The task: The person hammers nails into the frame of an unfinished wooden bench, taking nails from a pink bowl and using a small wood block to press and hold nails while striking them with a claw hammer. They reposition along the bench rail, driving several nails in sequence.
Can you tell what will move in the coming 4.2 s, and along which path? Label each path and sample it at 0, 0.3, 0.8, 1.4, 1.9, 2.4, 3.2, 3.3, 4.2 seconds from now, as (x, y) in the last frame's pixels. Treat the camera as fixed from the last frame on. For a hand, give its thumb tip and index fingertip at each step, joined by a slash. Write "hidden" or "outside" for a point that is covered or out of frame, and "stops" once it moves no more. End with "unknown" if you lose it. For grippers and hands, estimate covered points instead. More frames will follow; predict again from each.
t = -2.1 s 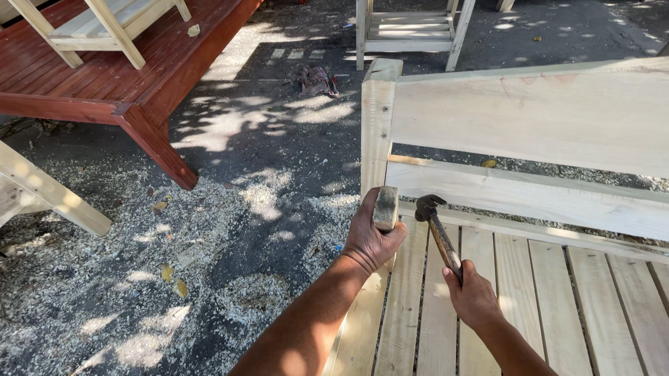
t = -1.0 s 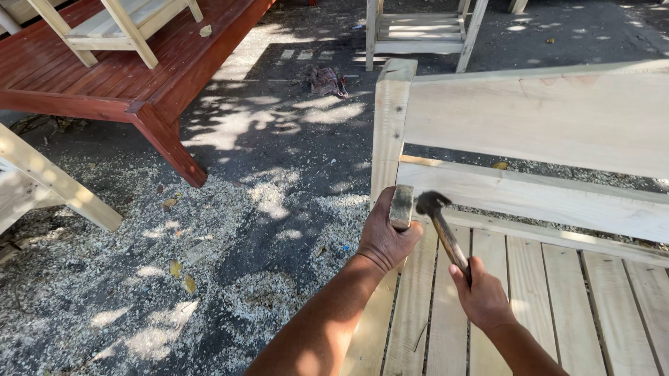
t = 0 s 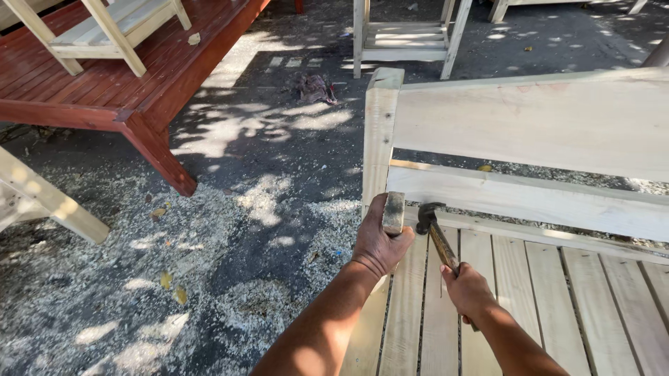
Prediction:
claw hammer with wooden handle: (441, 243) (456, 275) (460, 296) (461, 297) (501, 232) (498, 234) (507, 235) (491, 231) (503, 240)
short pale wood block: (393, 215) (405, 226) (396, 211) (410, 220) (432, 214) (444, 218) (450, 220) (450, 221) (451, 226)
left hand: (406, 227)/(396, 199) (414, 239)/(403, 204) (410, 225)/(401, 198) (428, 231)/(418, 202) (447, 227)/(432, 196) (460, 230)/(445, 202) (466, 229)/(450, 200) (468, 231)/(451, 200) (467, 237)/(449, 209)
right hand: (441, 263)/(453, 281) (454, 296)/(466, 320) (460, 326)/(466, 351) (459, 326)/(468, 352) (495, 279)/(497, 299) (502, 286)/(520, 308) (513, 283)/(524, 290) (506, 281)/(520, 293) (517, 301)/(532, 315)

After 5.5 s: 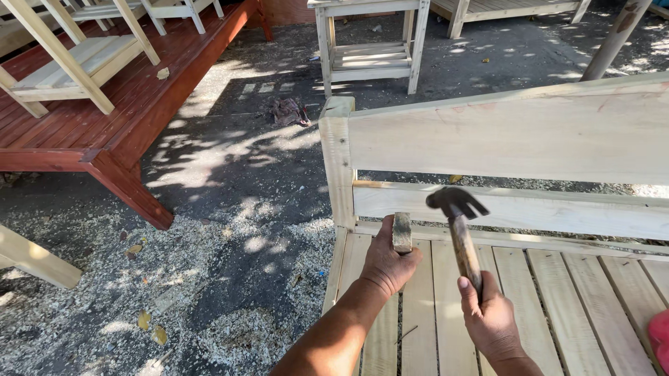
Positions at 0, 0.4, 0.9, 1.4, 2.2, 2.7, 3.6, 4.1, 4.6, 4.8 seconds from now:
claw hammer with wooden handle: (462, 238) (449, 250) (436, 255) (444, 257) (445, 271) (466, 289) (494, 295) stops
short pale wood block: (402, 236) (404, 235) (405, 232) (404, 232) (406, 233) (429, 230) (444, 243) (452, 250) (444, 247) (438, 249)
left hand: (415, 249)/(404, 225) (416, 249)/(406, 222) (416, 245)/(406, 218) (418, 246)/(407, 219) (420, 244)/(409, 219) (442, 242)/(430, 217) (470, 257)/(442, 220) (464, 257)/(448, 231) (455, 256)/(440, 230) (451, 256)/(437, 230)
right hand: (463, 285)/(471, 295) (453, 279)/(466, 291) (442, 282)/(454, 298) (449, 286)/(463, 304) (453, 295)/(468, 306) (470, 313)/(486, 331) (488, 313)/(508, 336) (485, 311)/(505, 338) stops

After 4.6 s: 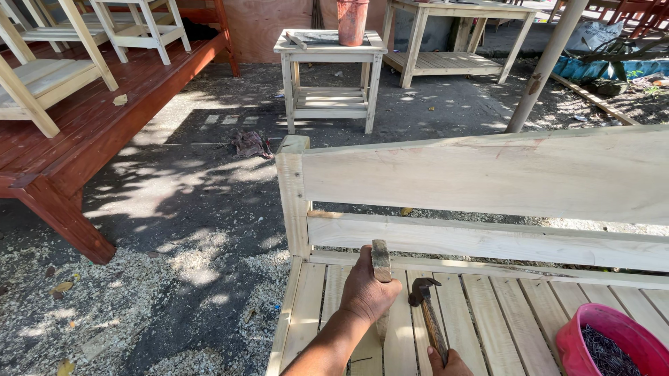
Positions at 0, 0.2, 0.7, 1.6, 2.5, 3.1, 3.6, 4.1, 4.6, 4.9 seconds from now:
claw hammer with wooden handle: (430, 316) (429, 317) (419, 297) (402, 283) (398, 299) (425, 278) (425, 276) (423, 275) (422, 275) (432, 258)
short pale wood block: (382, 272) (377, 273) (373, 272) (373, 279) (385, 323) (384, 285) (380, 284) (380, 287) (386, 290) (387, 289)
left hand: (391, 279)/(379, 255) (387, 279)/(376, 256) (386, 279)/(371, 253) (398, 283)/(379, 253) (404, 283)/(399, 277) (405, 290)/(391, 261) (394, 291)/(386, 268) (397, 294)/(385, 269) (399, 295)/(387, 270) (402, 298)/(391, 270)
right hand: (421, 330)/(438, 358) (420, 330)/(437, 356) (416, 320)/(425, 345) (407, 331)/(413, 344) (410, 329)/(417, 312) (431, 300)/(433, 304) (437, 298)/(449, 313) (439, 297)/(452, 309) (434, 298)/(454, 297) (453, 288)/(468, 300)

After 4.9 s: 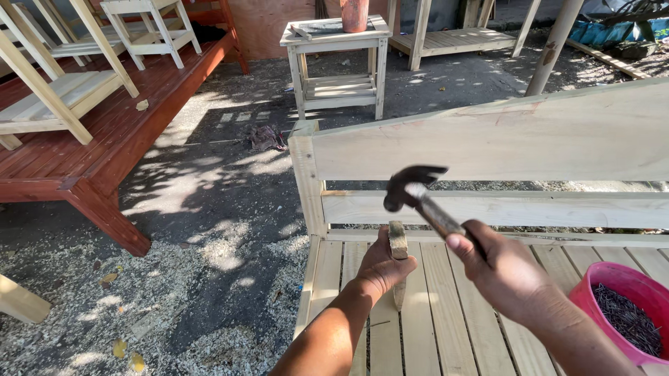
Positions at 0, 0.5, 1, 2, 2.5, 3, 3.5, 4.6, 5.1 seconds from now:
claw hammer with wooden handle: (434, 214) (431, 228) (426, 234) (445, 227) (435, 293) (432, 232) (446, 242) (438, 246) (434, 235)
short pale wood block: (398, 252) (397, 254) (398, 254) (391, 254) (390, 248) (391, 247) (392, 243) (392, 239) (390, 238)
left hand: (412, 259)/(401, 235) (410, 258)/(397, 236) (408, 258)/(398, 231) (405, 257)/(388, 235) (400, 250)/(388, 231) (399, 250)/(387, 233) (400, 246)/(387, 223) (401, 240)/(386, 225) (399, 240)/(386, 228)
right hand: (452, 237)/(469, 250) (444, 247)/(463, 257) (438, 252)/(453, 264) (451, 248)/(461, 267) (440, 308)/(452, 321) (435, 253)/(443, 261) (448, 263)/(458, 263) (434, 257)/(443, 257) (429, 251)/(437, 251)

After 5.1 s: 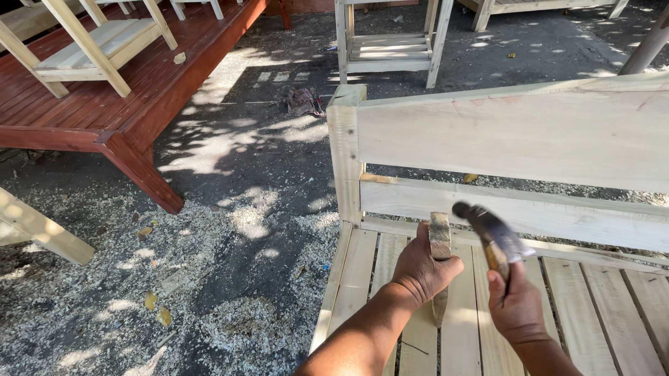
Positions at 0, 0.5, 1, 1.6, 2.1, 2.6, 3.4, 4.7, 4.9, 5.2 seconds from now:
claw hammer with wooden handle: (497, 251) (513, 211) (499, 242) (490, 250) (496, 309) (518, 362) outside (606, 321) (607, 316) (615, 317)
short pale wood block: (440, 251) (440, 250) (443, 249) (446, 248) (478, 258) (525, 289) (476, 312) stops
pink bowl of nails: outside outside outside outside outside outside outside (548, 315) stops
left hand: (453, 259)/(436, 238) (455, 258)/(436, 234) (455, 257)/(436, 234) (457, 260)/(437, 234) (489, 284)/(469, 252) (555, 345)/(559, 299) outside (558, 329)/(555, 326) (568, 313)/(564, 308) (552, 301)/(558, 299)
right hand: (487, 271)/(497, 270) (508, 245)/(513, 249) (503, 263)/(513, 275) (483, 268)/(495, 278) (488, 314)/(504, 327) (521, 339)/(513, 357) outside (604, 324)/(590, 348) (607, 323)/(591, 345) (614, 326)/(594, 344)

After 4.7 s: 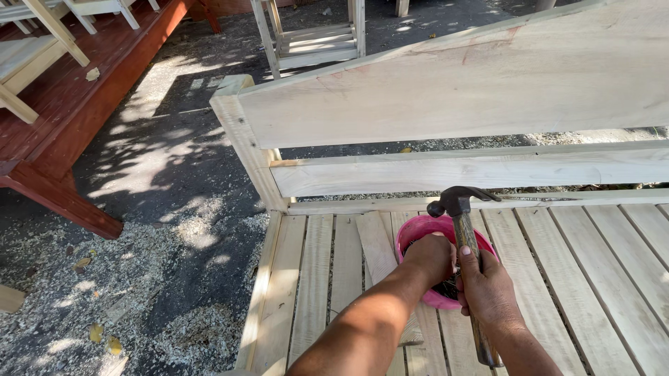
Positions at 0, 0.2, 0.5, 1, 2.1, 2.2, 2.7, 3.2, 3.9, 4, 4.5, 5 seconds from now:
claw hammer with wooden handle: (466, 245) (466, 241) (471, 240) (427, 243) (309, 236) (309, 236) (307, 235) (307, 235) (298, 220) (296, 220) (297, 219) (305, 238)
small metal nail: hidden hidden (437, 242) (392, 225) (274, 212) (276, 211) hidden hidden hidden hidden hidden hidden
left hand: (449, 263)/(448, 263) (451, 248)/(450, 245) (441, 241)/(446, 239) (394, 222)/(399, 217) (278, 213)/(279, 211) (279, 212)/(280, 210) (277, 211)/(279, 210) (278, 213)/(280, 210) (278, 213)/(278, 212) (277, 212)/(278, 212) (274, 213)/(278, 209) (272, 239)/(268, 212)
right hand: (463, 248)/(460, 271) (463, 246)/(459, 267) (468, 247)/(461, 267) (424, 248)/(424, 270) (303, 240)/(315, 255) (306, 241)/(318, 257) (302, 247)/(315, 261) (302, 248)/(316, 263) (294, 235)/(312, 243) (293, 234)/(309, 242) (294, 232)/(309, 241) (301, 252)/(309, 255)

